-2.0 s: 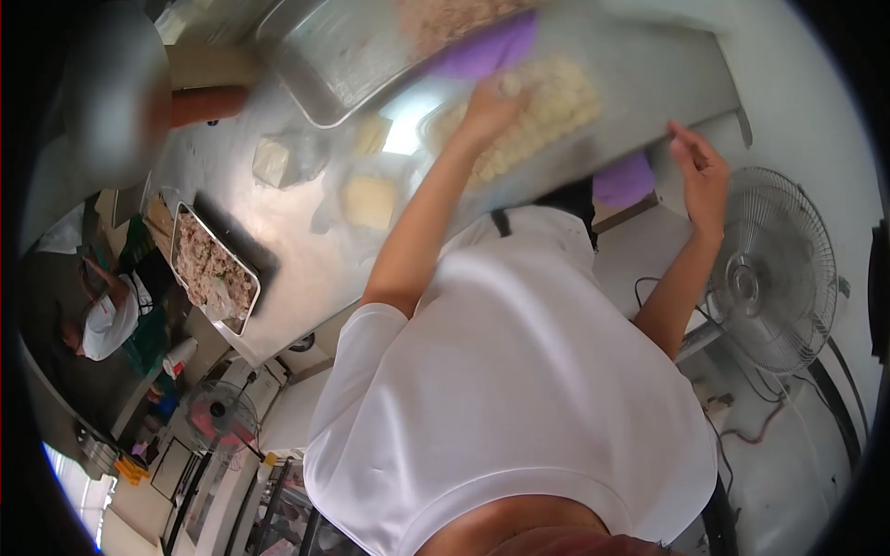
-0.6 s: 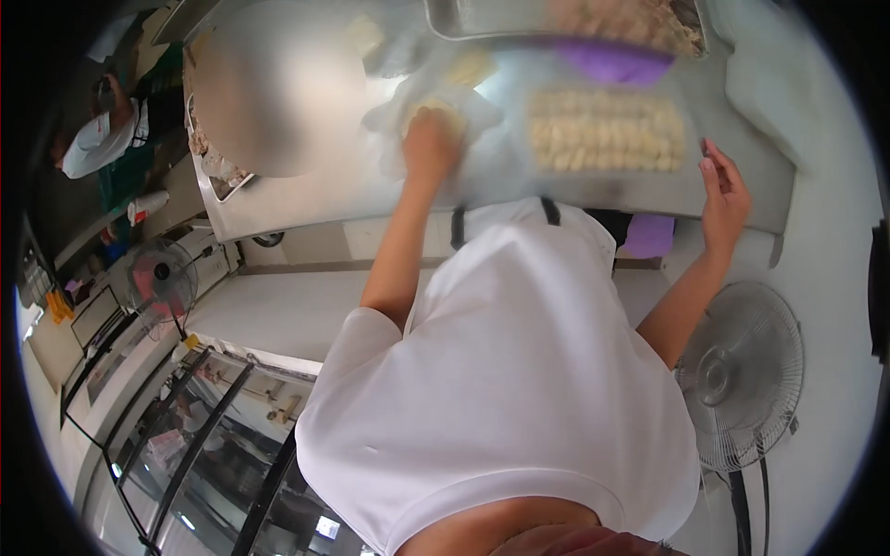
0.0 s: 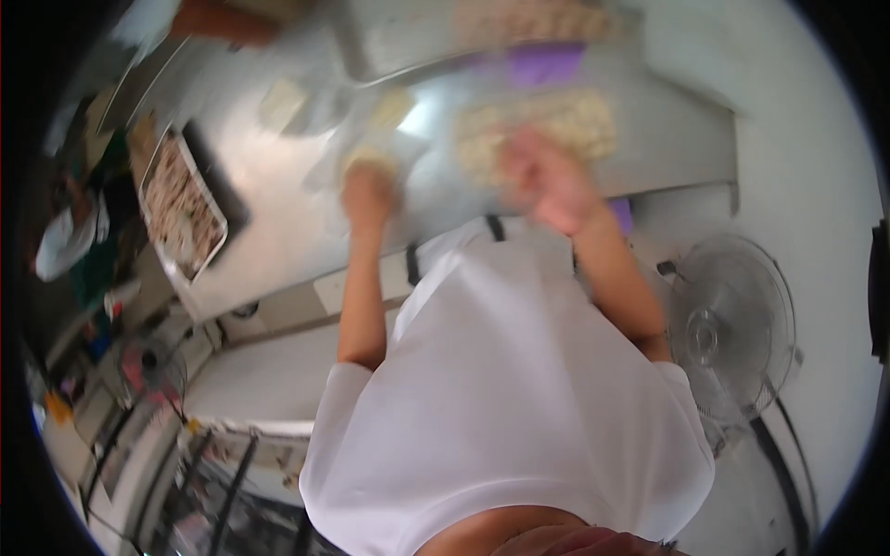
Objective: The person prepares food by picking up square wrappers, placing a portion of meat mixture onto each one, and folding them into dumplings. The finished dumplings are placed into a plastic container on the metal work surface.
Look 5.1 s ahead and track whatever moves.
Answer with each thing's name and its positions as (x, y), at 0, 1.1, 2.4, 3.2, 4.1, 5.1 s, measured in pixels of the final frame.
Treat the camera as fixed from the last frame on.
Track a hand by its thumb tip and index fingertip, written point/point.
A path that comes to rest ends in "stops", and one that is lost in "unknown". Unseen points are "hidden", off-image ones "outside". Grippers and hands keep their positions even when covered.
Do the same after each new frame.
metal filling spreader: hidden hidden (397, 88) hidden (478, 34) (423, 79)
square dumpling wrapper: hidden hidden (360, 167) (315, 170) (380, 109) (398, 82)
left hand: (385, 172)/(378, 169) (389, 169)/(382, 170) (356, 170)/(355, 171) (310, 162)/(308, 152) (364, 109)/(370, 97) (360, 77)/(388, 53)

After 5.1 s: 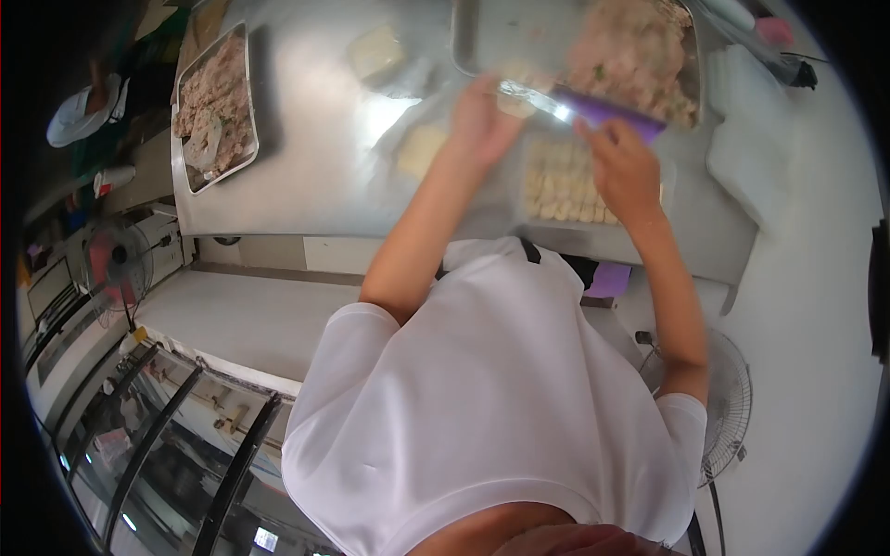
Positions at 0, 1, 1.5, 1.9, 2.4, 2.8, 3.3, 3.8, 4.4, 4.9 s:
metal filling spreader: (548, 104) (570, 82) (546, 102) (539, 125) (689, 162) (669, 206) (684, 245) (675, 240) hidden hidden
square dumpling wrapper: (517, 92) (455, 113) (492, 84) (488, 116) (496, 113) (495, 92) (606, 159) hidden hidden hidden
left hand: (485, 69)/(522, 61) (428, 98)/(451, 85) (465, 65)/(496, 54) (517, 128)/(512, 95) (507, 102)/(509, 108) (463, 46)/(485, 81) (623, 185)/(626, 177) (638, 197)/(635, 180) (470, 140)/(470, 129) (438, 152)/(430, 148)
right hand: (602, 144)/(582, 121) (600, 81)/(584, 73) (603, 144)/(579, 114) (610, 167)/(585, 138) (710, 200)/(700, 176) (673, 245)/(675, 230) (683, 276)/(689, 263) (674, 271)/(680, 257) (708, 179)/(703, 156) (682, 112)/(667, 96)

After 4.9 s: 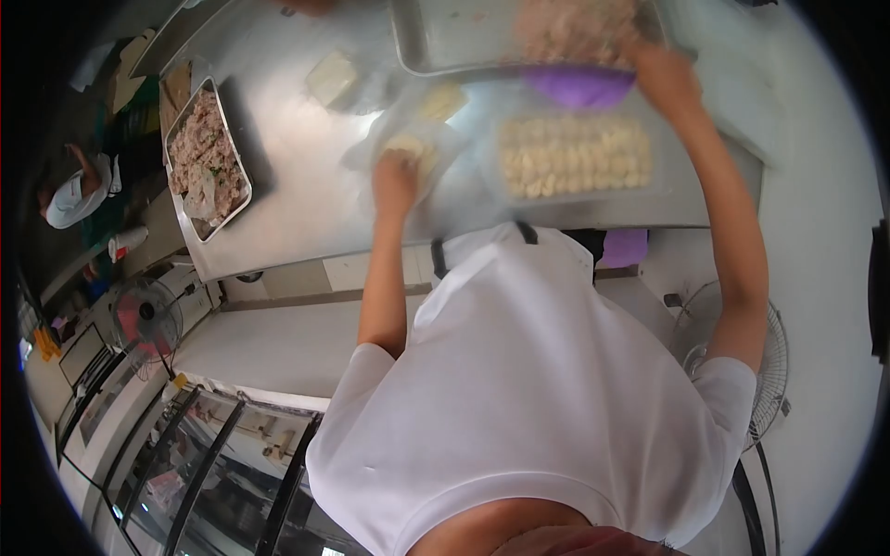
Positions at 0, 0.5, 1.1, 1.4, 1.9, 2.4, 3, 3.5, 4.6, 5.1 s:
metal filling spreader: hidden (566, 49) (490, 96) (499, 91) (492, 107) (670, 118) (662, 183) (677, 206) (639, 138) (484, 146)
square dumpling wrapper: hidden (361, 137) (457, 81) (449, 88) (444, 102) (451, 90) (499, 67) (588, 123) hidden hidden
left hand: (414, 156)/(406, 154) (353, 128)/(354, 119) (425, 68)/(453, 55) (418, 68)/(453, 60) (472, 114)/(468, 83) (469, 70)/(486, 79) (524, 69)/(528, 71) (608, 152)/(598, 133) (425, 149)/(415, 151) (412, 152)/(409, 155)
right hand: (641, 55)/(623, 43) (597, 48)/(582, 40) (536, 118)/(517, 105) (552, 121)/(529, 102) (558, 135)/(532, 114) (707, 159)/(695, 131) (680, 225)/(679, 207) (683, 241)/(686, 223) (652, 168)/(652, 147) (523, 154)/(508, 143)

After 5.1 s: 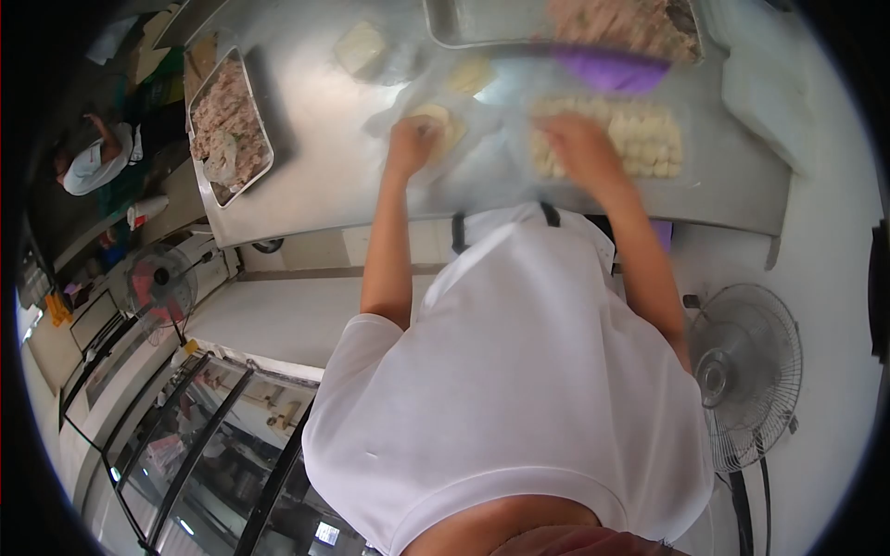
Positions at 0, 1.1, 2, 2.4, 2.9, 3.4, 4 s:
metal filling spreader: (512, 118) (487, 128) (541, 55) (564, 26) (538, 31) (574, 48) (642, 47)
square dumpling wrapper: (434, 125) (398, 115) (457, 85) (459, 88) (478, 59) (510, 19) (525, 35)
left hand: (438, 124)/(435, 127) (377, 116)/(376, 114) (435, 86)/(443, 76) (428, 85)/(447, 76) (446, 47)/(464, 37) (479, 16)/(509, 3) (490, 16)/(515, 13)
right hand: (552, 130)/(537, 117) (525, 135)/(506, 129) (660, 17)/(645, 5) (602, 23)/(584, 17) (583, 33)/(573, 26) (615, 71)/(606, 56) (668, 70)/(661, 53)

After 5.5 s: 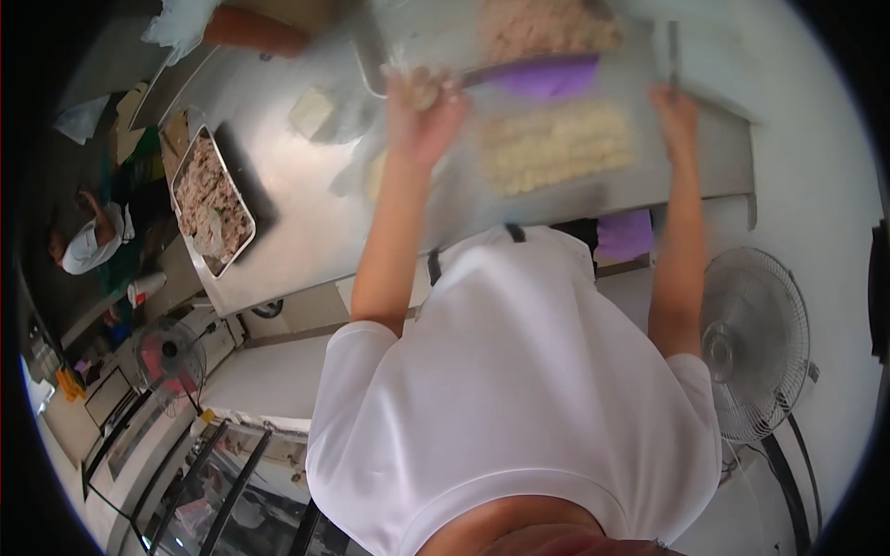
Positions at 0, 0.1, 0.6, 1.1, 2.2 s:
metal filling spreader: (673, 58) (653, 48) (635, 15) (654, 42) (717, 176)
large steel tray of meat filling: (487, 31) (487, 31) (484, 20) (499, 30) (528, 52)
square dumpling wrapper: (423, 93) (407, 93) (335, 91) hidden hidden
left hand: (386, 63)/(418, 82) (366, 68)/(403, 87) (356, 56)/(360, 85) (376, 63)/(372, 96) (566, 144)/(553, 123)
right hand: (649, 86)/(653, 84) (638, 67)/(638, 68) (620, 34)/(624, 39) (632, 55)/(635, 58) (709, 199)/(708, 185)

